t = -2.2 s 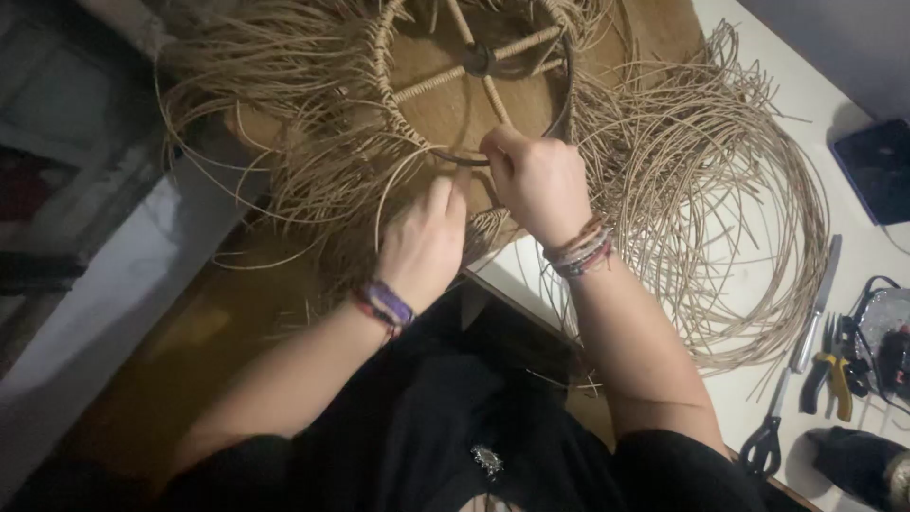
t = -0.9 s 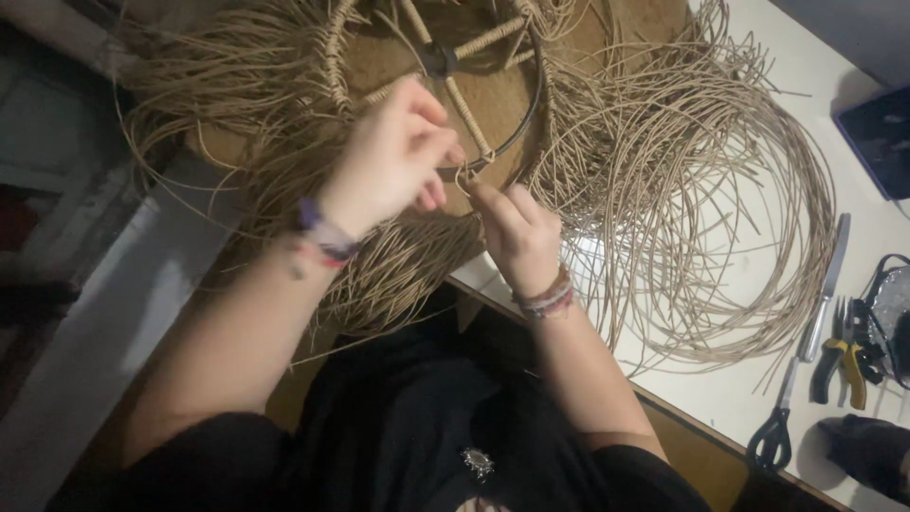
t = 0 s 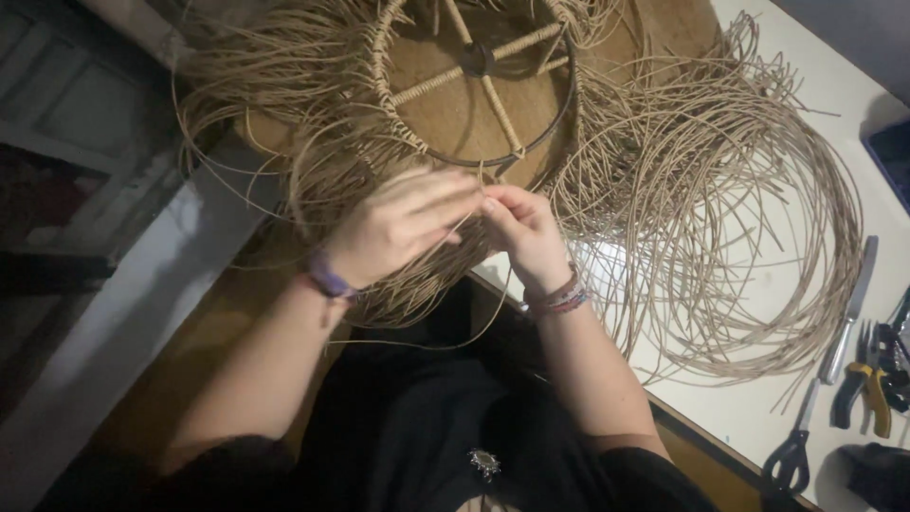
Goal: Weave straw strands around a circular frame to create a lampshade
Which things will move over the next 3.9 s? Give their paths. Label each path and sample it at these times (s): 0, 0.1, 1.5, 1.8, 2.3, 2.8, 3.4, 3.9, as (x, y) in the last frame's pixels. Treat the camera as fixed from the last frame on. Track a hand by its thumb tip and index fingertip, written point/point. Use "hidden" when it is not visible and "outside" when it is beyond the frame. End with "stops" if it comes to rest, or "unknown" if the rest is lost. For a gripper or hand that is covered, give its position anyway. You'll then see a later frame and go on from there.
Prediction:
tan straw strand: (479, 182) (485, 179) (463, 185) (403, 225) (385, 175) hidden hidden hidden
left hand: (454, 236)/(476, 197) (479, 201)/(487, 198) (436, 222)/(467, 244) (432, 214)/(437, 258) (374, 207)/(381, 208) (441, 269)/(471, 263) (569, 200)/(571, 155) (574, 180)/(557, 180)
right hand: (479, 200)/(465, 197) (478, 199)/(468, 195) (450, 271)/(450, 261) (471, 180)/(468, 145) (430, 159)/(474, 174) (621, 287)/(630, 281) (637, 309)/(650, 301) (560, 321)/(572, 297)

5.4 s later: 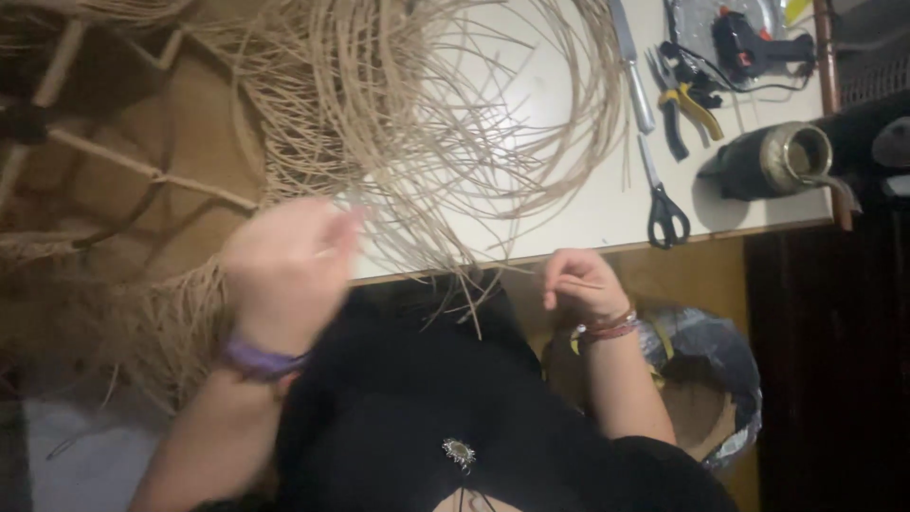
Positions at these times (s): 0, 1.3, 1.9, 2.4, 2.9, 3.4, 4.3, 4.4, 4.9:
tan straw strand: (491, 265) (438, 303) (285, 310) (213, 373) (404, 299) (338, 297) (330, 263) (330, 264) (311, 295)
left hand: (353, 218)/(337, 220) (416, 23)/outside (426, 288)/(429, 282) (370, 250)/(391, 279) (416, 298)/(409, 228) (182, 314)/(192, 315) (242, 278)/(268, 263) (228, 279)/(252, 269) (180, 344)/(189, 337)
right hand: (551, 282)/(549, 287) (529, 287)/(519, 297) (479, 210)/(465, 222) (405, 261)/(395, 280) (407, 279)/(419, 297) (513, 298)/(528, 307) (503, 253)/(483, 244) (492, 254)/(483, 258) (465, 258)/(460, 253)

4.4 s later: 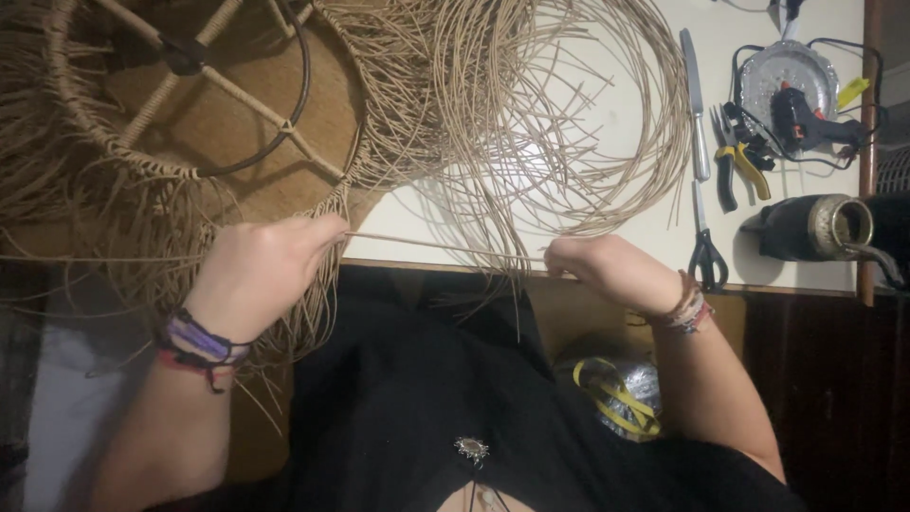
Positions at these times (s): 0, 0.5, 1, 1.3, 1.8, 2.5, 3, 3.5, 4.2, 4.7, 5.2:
tan straw strand: (412, 242) (388, 267) (301, 252) (246, 170) (294, 169) (276, 144) (287, 179) (275, 168) (281, 184) (267, 170) (265, 160)
left hand: (327, 235)/(346, 232) (271, 287)/(279, 283) (117, 371)/(83, 324) (256, 211)/(252, 196) (288, 199)/(287, 187) (268, 126)/(257, 131) (295, 317)/(289, 226) (270, 198)/(268, 179) (267, 308)/(222, 228) (187, 202)/(252, 219) (112, 78)/(157, 138)
right hand: (557, 262)/(545, 265) (526, 262)/(524, 257) (341, 197)/(321, 212) (262, 149)/(249, 142) (296, 172)/(287, 125) (305, 163)/(289, 157) (302, 178)/(308, 180) (287, 174)/(282, 180) (288, 184)/(284, 195) (304, 193)/(298, 191) (302, 181)/(306, 181)

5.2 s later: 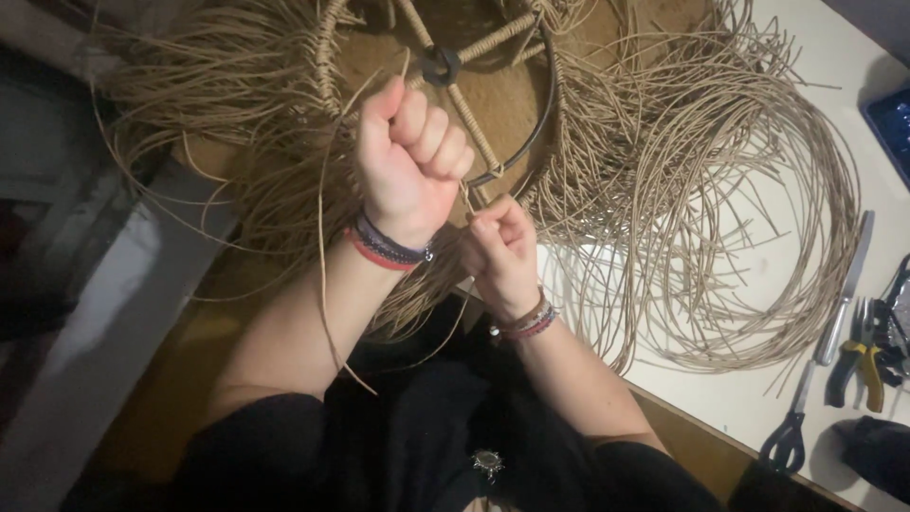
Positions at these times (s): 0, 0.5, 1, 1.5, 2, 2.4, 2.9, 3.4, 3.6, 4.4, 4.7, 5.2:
tan straw strand: (468, 196) (463, 188) (431, 220) (369, 201) hidden hidden hidden hidden hidden hidden hidden hidden
tan straw strand: hidden hidden hidden hidden hidden (634, 278) (602, 258) (536, 279) (639, 387) (657, 418) (627, 420) (587, 367)
left hand: (396, 82)/(395, 144) (389, 65)/(403, 128) (438, 244)/(424, 286) (370, 227)/(360, 270) (333, 307)/(347, 332) (621, 262)/(610, 263) (588, 190)/(603, 208) (575, 247)/(555, 187) (749, 322)/(787, 326) (782, 330)/(771, 334) (813, 343)/(787, 339) (683, 430)/(665, 425)
right hand: (479, 219)/(480, 219) (473, 211)/(481, 224) (481, 232)/(473, 205) (409, 195)/(455, 202) (433, 238)/(449, 190) (629, 319)/(644, 312) (671, 348)/(668, 330) (691, 375)/(681, 376) (705, 429)/(682, 409) (722, 476)/(701, 455) (742, 466)/(706, 454) (791, 406)/(766, 363)

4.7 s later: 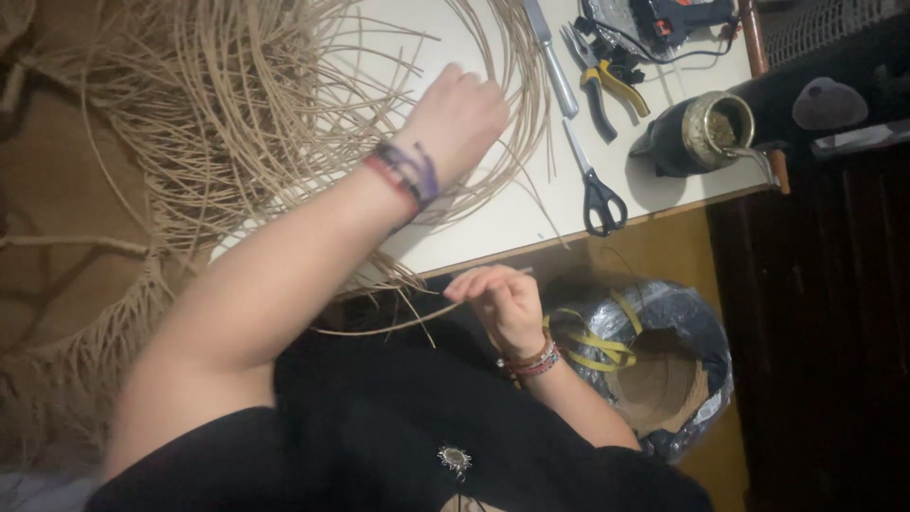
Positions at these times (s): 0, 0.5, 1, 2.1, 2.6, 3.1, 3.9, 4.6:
tan straw strand: (363, 331) (240, 332) (244, 447) (284, 411) (283, 359) (332, 338) (290, 283) (261, 371)
left hand: (498, 122)/(483, 135) (368, 313)/(359, 320) (265, 326)/(294, 325) (307, 354)/(173, 251) (199, 376)/(235, 351) (334, 391)/(288, 287) (150, 304)/(176, 305) (131, 467)/(178, 449)
right hand: (493, 285)/(469, 297) (472, 205)/(437, 183) (298, 338)/(306, 369) (306, 314)/(329, 334) (370, 367)/(397, 374) (362, 338)/(354, 336) (438, 275)/(438, 271) (370, 295)/(360, 289)

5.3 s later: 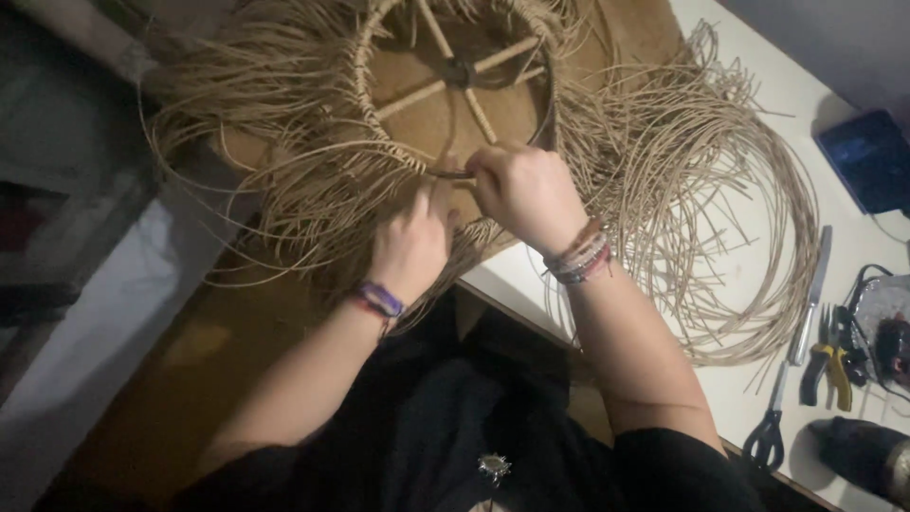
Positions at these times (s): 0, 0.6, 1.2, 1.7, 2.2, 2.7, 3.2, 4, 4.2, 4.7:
tan straw strand: (455, 174) (495, 206) (491, 190) (480, 198) (474, 187) (473, 179) (458, 178) (332, 189) (257, 209) (336, 376)
left hand: (457, 213)/(440, 193) (490, 204)/(493, 208) (475, 135)/(492, 107) (394, 230)/(411, 217) (473, 216)/(483, 222) (406, 67)/(404, 122) (405, 140)/(412, 195) (329, 210)/(351, 251) (265, 225)/(287, 255) (475, 294)/(506, 307)
right hand: (478, 180)/(474, 176) (492, 222)/(491, 211) (486, 211)/(482, 209) (491, 201)/(477, 204) (469, 205)/(460, 205) (475, 198)/(481, 215) (462, 211)/(458, 220) (426, 177)/(459, 177) (422, 174)/(462, 180) (600, 294)/(605, 282)

